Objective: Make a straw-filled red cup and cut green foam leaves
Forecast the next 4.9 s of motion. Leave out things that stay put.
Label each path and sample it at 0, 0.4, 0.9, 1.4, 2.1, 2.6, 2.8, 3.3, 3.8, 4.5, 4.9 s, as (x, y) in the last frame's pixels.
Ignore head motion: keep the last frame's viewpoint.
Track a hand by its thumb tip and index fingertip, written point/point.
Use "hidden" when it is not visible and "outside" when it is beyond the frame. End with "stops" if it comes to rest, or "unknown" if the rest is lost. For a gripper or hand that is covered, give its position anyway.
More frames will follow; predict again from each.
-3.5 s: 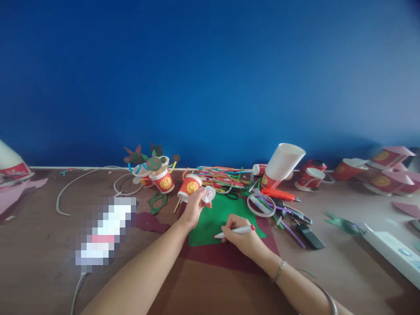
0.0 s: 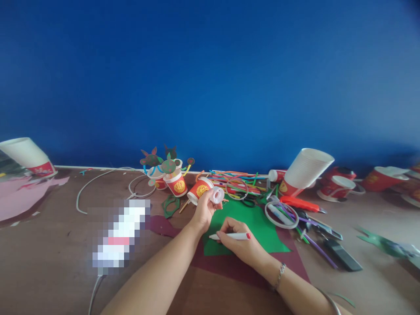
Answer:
white marker with red end: (230, 236) (232, 237) (233, 237) (231, 238) (230, 234) (238, 230) stops
right hand: (219, 233)/(223, 239) (222, 234)/(225, 239) (223, 235)/(227, 239) (220, 236)/(225, 241) (219, 229)/(221, 235) (225, 224)/(233, 232) (225, 226)/(232, 233) (224, 227)/(230, 234) (226, 226)/(231, 233) (229, 227)/(235, 233) (229, 230)/(235, 233)

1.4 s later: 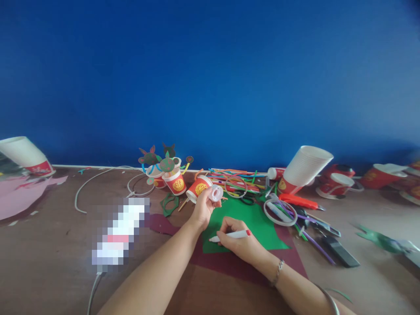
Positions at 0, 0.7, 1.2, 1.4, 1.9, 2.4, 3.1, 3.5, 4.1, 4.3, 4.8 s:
white marker with red end: (230, 235) (229, 232) (237, 227) (236, 227) (235, 229) (235, 228) (237, 228) (237, 228) (236, 229) stops
right hand: (219, 233)/(224, 239) (218, 227)/(220, 233) (224, 222)/(232, 230) (224, 224)/(231, 231) (223, 225)/(229, 231) (225, 224)/(230, 231) (228, 225)/(234, 231) (228, 227)/(234, 231) (226, 228)/(232, 232) (225, 228)/(231, 233) (223, 224)/(230, 232)

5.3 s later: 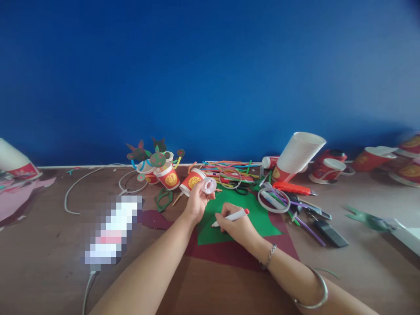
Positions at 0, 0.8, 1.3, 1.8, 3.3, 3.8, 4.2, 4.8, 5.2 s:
white marker with red end: (230, 218) (229, 219) (230, 219) (231, 219) (231, 217) (222, 222) stops
right hand: (218, 215)/(224, 222) (217, 218)/(224, 224) (218, 217)/(224, 223) (218, 217)/(225, 224) (217, 212)/(223, 217) (210, 221)/(215, 227) stops

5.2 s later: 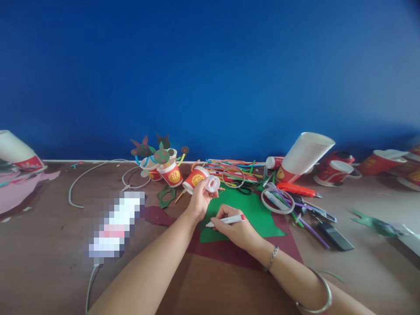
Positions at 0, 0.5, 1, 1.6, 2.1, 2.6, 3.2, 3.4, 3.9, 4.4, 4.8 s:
white marker with red end: (225, 221) (225, 222) (225, 221) (225, 222) (230, 217) (233, 216) stops
right hand: (213, 219)/(219, 225) (214, 221)/(219, 227) (213, 219)/(219, 225) (213, 221)/(218, 227) (217, 213)/(223, 221) (219, 210)/(226, 217) (220, 214)/(226, 221) (219, 215)/(225, 222) (222, 211)/(229, 218) stops

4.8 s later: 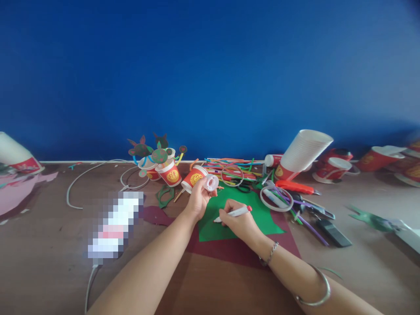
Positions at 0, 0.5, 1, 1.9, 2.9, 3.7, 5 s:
white marker with red end: (233, 214) (233, 215) (233, 214) (227, 219) (225, 219) (223, 220) (233, 217)
right hand: (221, 213)/(226, 218) (222, 213)/(227, 218) (222, 211)/(227, 217) (214, 216)/(220, 221) (213, 217)/(218, 222) (211, 219)/(217, 223) (218, 211)/(226, 219)

